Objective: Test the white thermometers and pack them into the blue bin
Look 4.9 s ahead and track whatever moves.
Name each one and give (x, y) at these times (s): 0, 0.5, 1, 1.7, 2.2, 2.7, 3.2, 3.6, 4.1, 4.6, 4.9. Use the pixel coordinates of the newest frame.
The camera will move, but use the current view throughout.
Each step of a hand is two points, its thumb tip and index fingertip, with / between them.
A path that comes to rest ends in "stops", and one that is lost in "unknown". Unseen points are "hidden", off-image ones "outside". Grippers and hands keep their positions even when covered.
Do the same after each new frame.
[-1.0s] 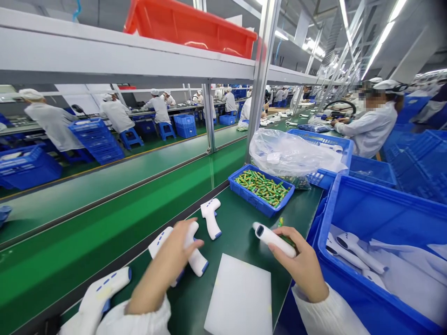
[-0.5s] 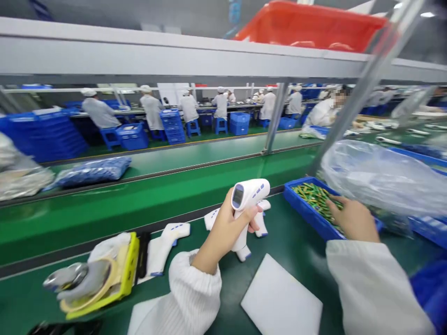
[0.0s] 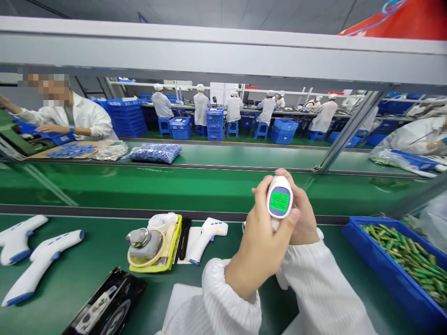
white infrared thermometer: (279, 205) (307, 213) (307, 215) (274, 209) (239, 198) (229, 194) (246, 198) (261, 202) (239, 201) (252, 204) (252, 204)
white infrared thermometer: (258, 239) (258, 239) (258, 239) (258, 239) (258, 239) (258, 239) (254, 227) (275, 197) (278, 197) (293, 203) (302, 211)
left hand: (296, 209)/(274, 177) (314, 220)/(295, 184) (317, 221)/(297, 187) (259, 188)/(253, 173) unknown
right hand: (286, 181)/(274, 173) (301, 191)/(297, 186) (304, 195)/(280, 180) (279, 211)/(281, 188) (265, 223)/(254, 223) (260, 229)/(259, 218) (256, 207)/(256, 200) (288, 185)/(283, 181) (293, 183)/(289, 180) (300, 186)/(293, 179) (303, 190)/(294, 182)

